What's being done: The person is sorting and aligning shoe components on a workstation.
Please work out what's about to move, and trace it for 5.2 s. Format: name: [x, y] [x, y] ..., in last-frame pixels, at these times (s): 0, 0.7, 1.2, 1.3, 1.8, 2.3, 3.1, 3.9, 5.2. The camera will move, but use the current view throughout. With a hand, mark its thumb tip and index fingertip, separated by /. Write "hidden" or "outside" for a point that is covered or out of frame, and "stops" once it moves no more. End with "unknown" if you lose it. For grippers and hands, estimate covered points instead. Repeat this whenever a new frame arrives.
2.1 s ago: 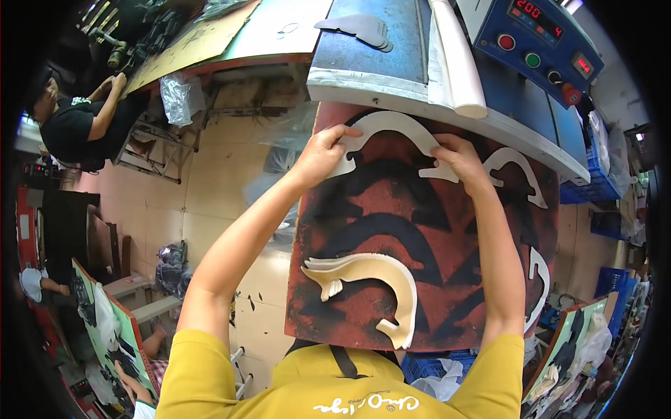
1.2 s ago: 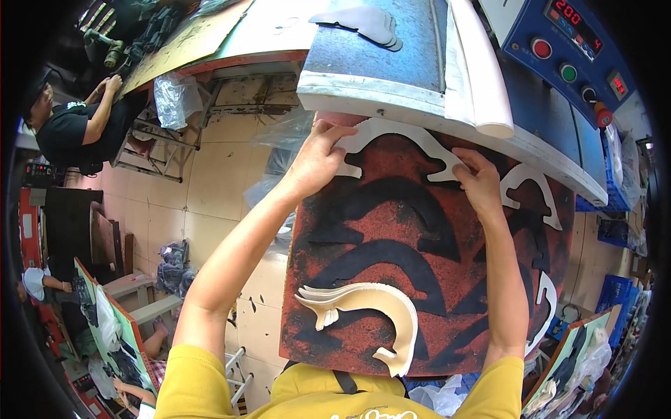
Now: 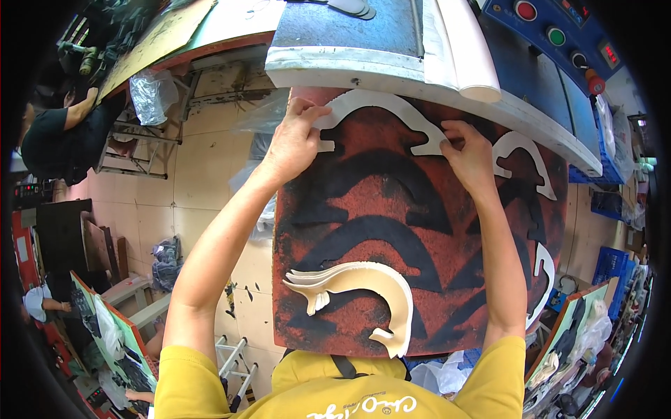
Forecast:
white arch-shaped shoe piece: [375, 100] [375, 99] [364, 99] [363, 98] [357, 98] [358, 98] [364, 97] [363, 97] [409, 127]
left hand: [309, 131]/[326, 110] [311, 132]/[326, 110] [312, 131]/[328, 111] [312, 132]/[327, 111] [296, 148]/[308, 130] [302, 159]/[311, 137] [300, 156]/[320, 137] [301, 164]/[325, 140] [321, 274]/[326, 271]
right hand: [445, 143]/[444, 124] [442, 141]/[443, 123] [408, 130]/[395, 113] [407, 129]/[393, 111] [409, 129]/[394, 109] [408, 129]/[393, 109] [428, 144]/[427, 125] [445, 149]/[434, 136] [401, 295]/[408, 280]

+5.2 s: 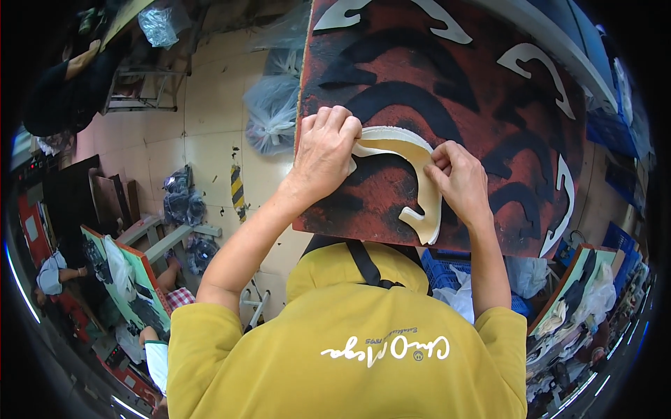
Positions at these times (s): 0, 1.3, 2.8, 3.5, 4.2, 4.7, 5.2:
white arch-shaped shoe piece: hidden hidden [314, 217] [435, 321] [496, 336] [488, 333] [396, 203]
stack of cream arch-shaped pieces: [405, 144] [359, 137] [391, 139] [406, 147] stops
left hand: [348, 139]/[355, 132] [327, 127]/[314, 113] [284, 217]/[301, 209] [441, 288]/[451, 292] [500, 342]/[501, 338] [481, 334]/[487, 328] [342, 234]/[364, 211]
right hand: [430, 173]/[437, 158] [459, 326]/[459, 323] [411, 158]/[400, 144] [440, 316]/[419, 305] [447, 334]/[445, 332] [516, 338]/[529, 304] [447, 206]/[440, 204]

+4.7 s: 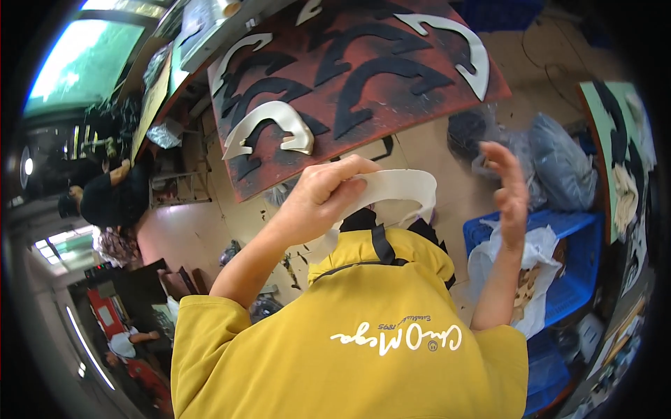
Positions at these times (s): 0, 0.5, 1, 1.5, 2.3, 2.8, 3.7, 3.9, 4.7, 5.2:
white arch-shaped shoe piece: [388, 183] [230, 134] [248, 61] [247, 64] [245, 65] [246, 65] [247, 62] [249, 61] [242, 63] [240, 67]
left hand: [362, 182]/[377, 175] [225, 166]/[233, 150] [232, 87]/[239, 79] [235, 90]/[241, 81] [237, 93]/[246, 78] [238, 94]/[247, 77] [239, 92]/[246, 77] [239, 92]/[247, 76] [240, 93]/[247, 77] [230, 103]/[233, 88]
right hand: [500, 193]/[494, 146] [275, 115]/[278, 119] [276, 49]/[283, 48] [280, 53]/[282, 50] [278, 52]/[274, 53] [279, 54]/[274, 53] [294, 53]/[295, 46] [298, 51]/[297, 44] [267, 57]/[259, 57] [272, 59]/[258, 61]

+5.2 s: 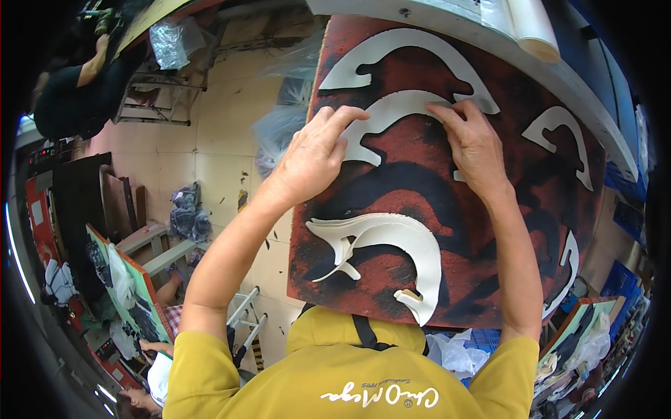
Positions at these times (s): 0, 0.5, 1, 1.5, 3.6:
white arch-shaped shoe piece: [409, 102] [406, 102] [414, 100] [426, 100] [418, 101]
left hand: [341, 138]/[361, 114] [340, 147]/[346, 135] [350, 161]/[360, 146] [348, 154]/[357, 144] [332, 245]/[335, 230]
right hand: [450, 127]/[432, 108] [450, 125]/[432, 108] [466, 147]/[454, 124] [478, 182]/[482, 154] [431, 242]/[445, 217]

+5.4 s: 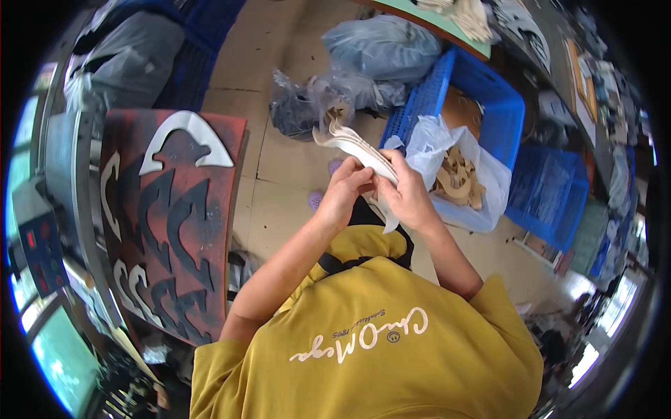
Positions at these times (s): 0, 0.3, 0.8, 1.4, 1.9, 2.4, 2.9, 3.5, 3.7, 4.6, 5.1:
white arch-shaped shoe piece: hidden hidden hidden [450, 105] [440, 121] [420, 148] [376, 136] [262, 260] [199, 275] [119, 198] [122, 196]
stack of cream arch-shaped pieces: [365, 154] [436, 118] [429, 96] stops
left hand: [370, 167]/[381, 160] [411, 172]/[418, 161] [410, 165]/[413, 160] [453, 129]/[452, 125] [446, 146]/[440, 143] [412, 144]/[415, 142] [373, 139]/[376, 140] [268, 278]/[251, 252] [220, 307]/[214, 286] [130, 237]/[128, 225] [132, 229]/[129, 217]
right hand: [380, 174]/[379, 161] [455, 132]/[449, 118] [445, 104]/[444, 96] [464, 119]/[464, 115] [444, 151]/[445, 151] [455, 168]/[453, 169] [427, 177]/[438, 138] [261, 253]/[272, 251] [197, 261]/[200, 262] [127, 169]/[131, 167] [131, 162]/[129, 159]

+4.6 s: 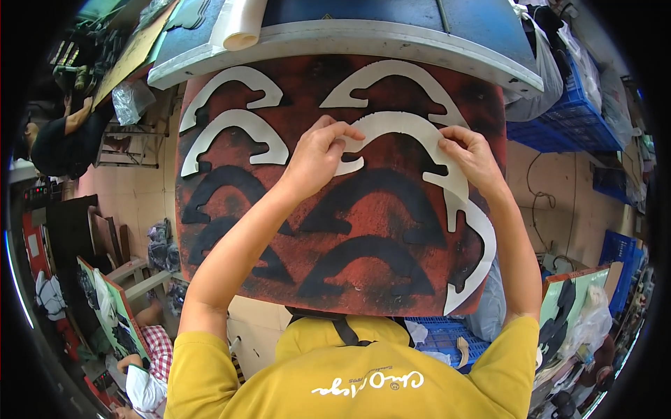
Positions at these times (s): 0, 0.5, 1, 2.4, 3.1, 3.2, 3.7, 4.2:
white arch-shaped shoe piece: [398, 122] [395, 117] [395, 118] [395, 118] [385, 117] [385, 117] [388, 117] [395, 117]
left hand: [339, 144]/[357, 139] [346, 139]/[363, 130] [344, 142]/[360, 133] [342, 143]/[361, 133] [332, 148]/[349, 136] [330, 152]/[345, 138] [339, 171]/[353, 155] [335, 170]/[348, 155]
right hand: [441, 144]/[436, 141] [447, 147]/[443, 130] [448, 149]/[445, 132] [450, 154]/[447, 136] [425, 140]/[406, 124] [425, 140]/[407, 124] [430, 143]/[411, 123] [459, 169]/[452, 154]

